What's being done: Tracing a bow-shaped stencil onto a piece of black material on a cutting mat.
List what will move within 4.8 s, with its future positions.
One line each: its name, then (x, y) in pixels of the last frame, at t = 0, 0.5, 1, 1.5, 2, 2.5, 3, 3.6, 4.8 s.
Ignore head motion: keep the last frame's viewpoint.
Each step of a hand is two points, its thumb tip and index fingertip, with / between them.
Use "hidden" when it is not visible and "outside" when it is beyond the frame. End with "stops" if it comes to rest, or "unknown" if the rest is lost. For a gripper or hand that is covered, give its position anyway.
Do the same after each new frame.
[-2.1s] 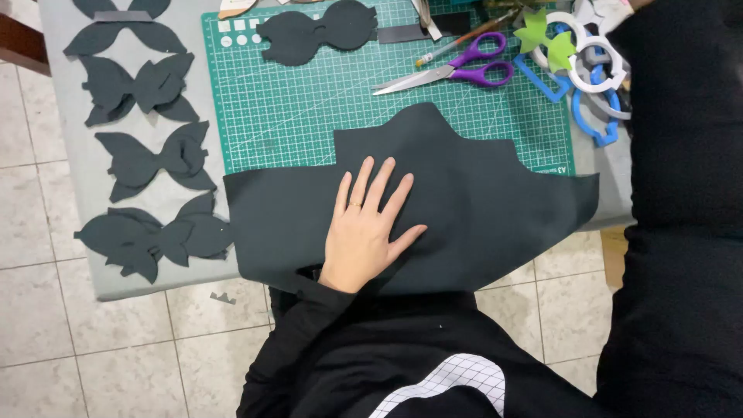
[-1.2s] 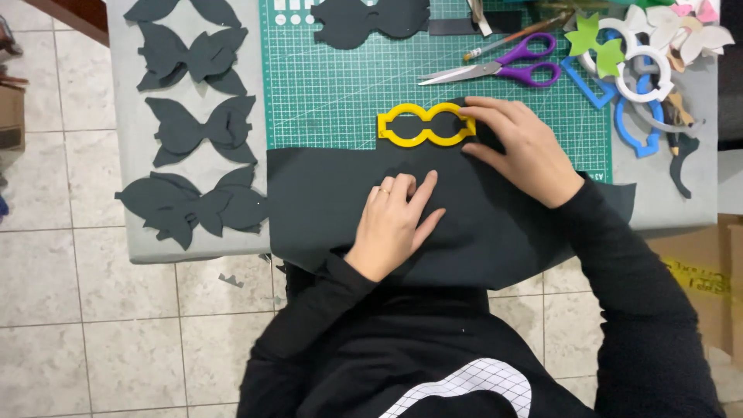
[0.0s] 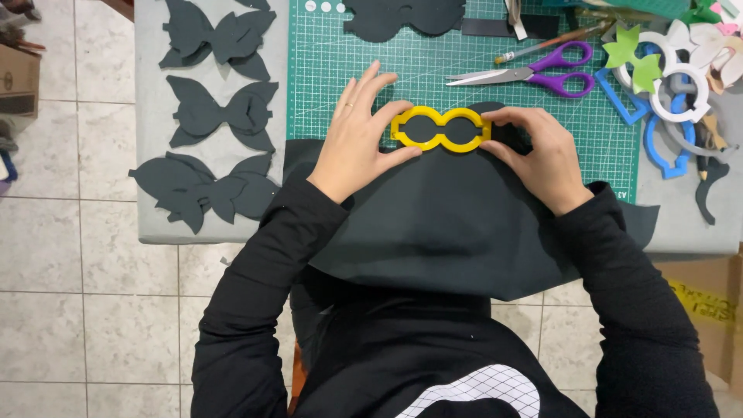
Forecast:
orange gel pen: (541, 46) (541, 46) (541, 46) (541, 46) (541, 46) (541, 46) (541, 46) (541, 46) (512, 44)
orange pen cap: (591, 29) (591, 29) (591, 29) (591, 29) (591, 29) (591, 29) (591, 29) (591, 29) (500, 17)
right hand: (484, 147)/(492, 115) (486, 144)/(499, 110) (487, 139)/(498, 107) (486, 144)/(498, 111) (486, 144)/(498, 111) (486, 145)/(498, 112) (485, 144)/(499, 111) (483, 144)/(495, 112) (508, 89)/(532, 70)

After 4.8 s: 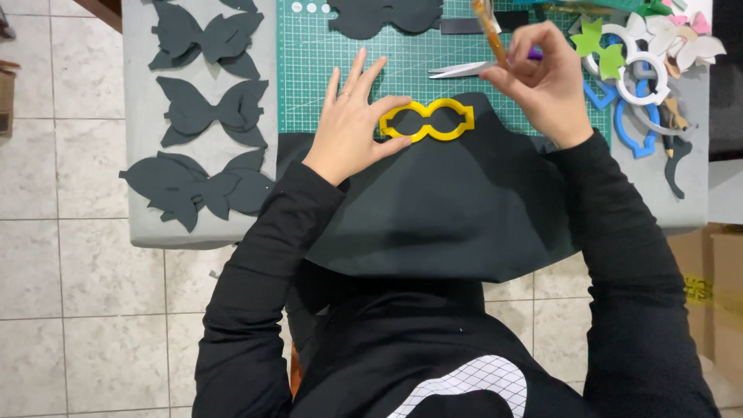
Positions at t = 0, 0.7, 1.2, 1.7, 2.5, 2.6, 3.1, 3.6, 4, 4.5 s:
orange gel pen: (491, 35) (478, 36) (475, 52) (538, 7) (451, 68) (447, 86) (446, 101) stops
orange pen cap: (479, 8) (445, 26) (440, 51) (452, 53) stops
right hand: (490, 77)/(511, 58) (460, 46)/(459, 31) (451, 57)/(455, 43) (538, 35)/(531, 24) (410, 104)/(419, 91) (404, 110)/(419, 95) (401, 114)/(419, 104) stops

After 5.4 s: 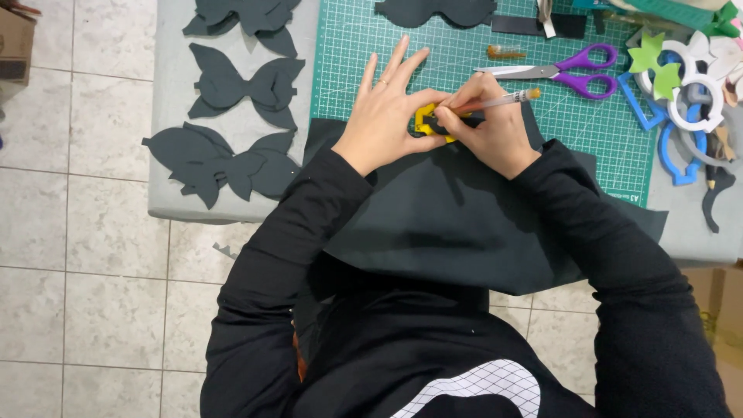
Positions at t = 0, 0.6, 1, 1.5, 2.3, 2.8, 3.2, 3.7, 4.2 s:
orange gel pen: (488, 104) (490, 100) (494, 100) (513, 58) (496, 79) (499, 86) (499, 97) (515, 113) (508, 107)
right hand: (440, 113)/(461, 103) (441, 112)/(461, 103) (445, 114)/(467, 103) (465, 106)/(483, 92) (450, 118)/(469, 100) (449, 104)/(470, 93) (450, 105)/(472, 96) (469, 115)/(487, 110) (463, 110)/(482, 105)

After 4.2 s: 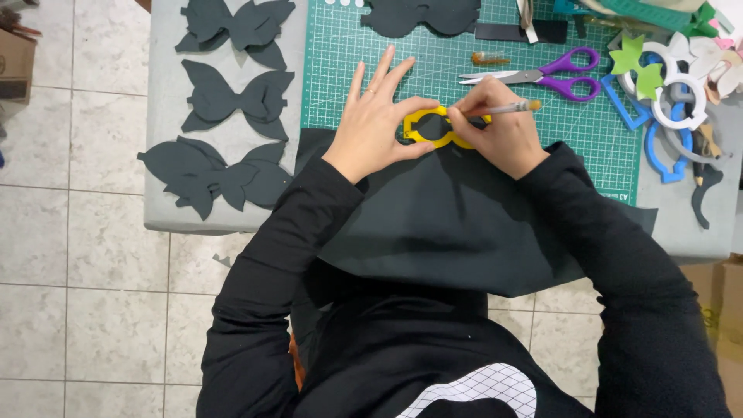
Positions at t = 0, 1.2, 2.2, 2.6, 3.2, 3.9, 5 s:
orange gel pen: (493, 110) (513, 118) (511, 108) (518, 105) (534, 80) (540, 77) (524, 108)
right hand: (450, 115)/(468, 109) (466, 119)/(486, 115) (460, 119)/(480, 112) (469, 114)/(489, 108) (486, 119)/(504, 107) (495, 117)/(512, 102) (473, 119)/(494, 109)

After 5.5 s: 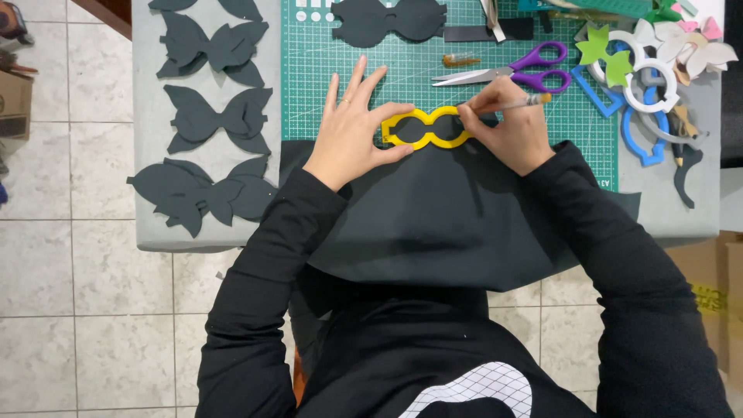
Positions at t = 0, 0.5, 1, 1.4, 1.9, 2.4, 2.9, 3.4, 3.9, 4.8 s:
yellow bow-shaped stencil: (428, 128) (428, 128) (429, 127) (430, 128) (426, 127) (358, 169) (366, 197) (367, 192) (356, 171) (348, 133)
large sheet of black material: (439, 202) (439, 202) (439, 202) (439, 202) (439, 202) (447, 195) (469, 184) stops
orange gel pen: (503, 107) (513, 112) (547, 135) (586, 171) (575, 156) (596, 162) (597, 144) (468, 168) (439, 157) (432, 126)
left hand: (408, 152)/(407, 112) (408, 153)/(407, 112) (407, 152)/(406, 112) (410, 156)/(407, 112) (407, 148)/(400, 112) (345, 201)/(324, 159) (355, 225)/(338, 184) (353, 216)/(338, 173) (339, 196)/(324, 135) (329, 165)/(303, 106)
right hand: (461, 113)/(479, 107) (470, 115)/(489, 111) (504, 128)/(509, 112) (545, 163)/(556, 136) (528, 173)/(547, 146) (554, 162)/(572, 142) (557, 149)/(578, 126) (433, 200)/(431, 160) (403, 189)/(406, 162) (395, 153)/(398, 126)

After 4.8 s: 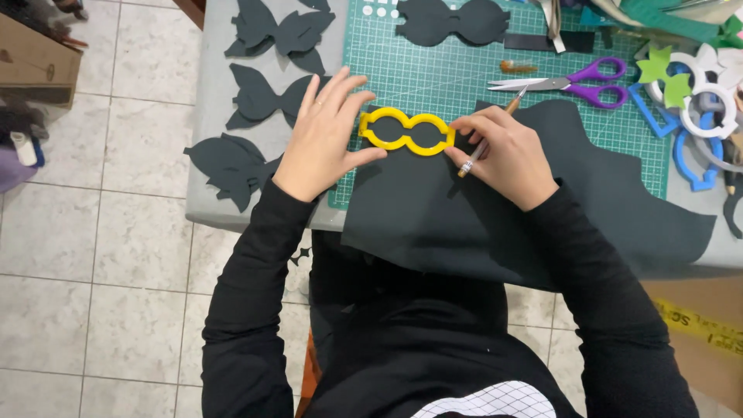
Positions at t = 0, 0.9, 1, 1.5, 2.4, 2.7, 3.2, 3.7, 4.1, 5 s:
orange gel pen: (491, 134) (492, 132) (492, 132) (493, 131) (491, 133) (492, 132) (494, 132) (491, 133) (506, 135) (442, 102)
left hand: (383, 161)/(369, 100) (378, 150)/(382, 93) (377, 152)/(381, 95) (377, 152)/(380, 98) (379, 146)/(382, 101) (379, 146)/(382, 101) (380, 147)/(383, 102) (382, 148)/(390, 106) stops
right hand: (450, 156)/(456, 130) (447, 153)/(456, 126) (447, 153)/(456, 124) (447, 153)/(457, 126) (447, 152)/(455, 126) (446, 153)/(455, 126) (447, 154)/(457, 127) (444, 156)/(455, 129) (469, 118)/(460, 112) (403, 105)/(423, 98)

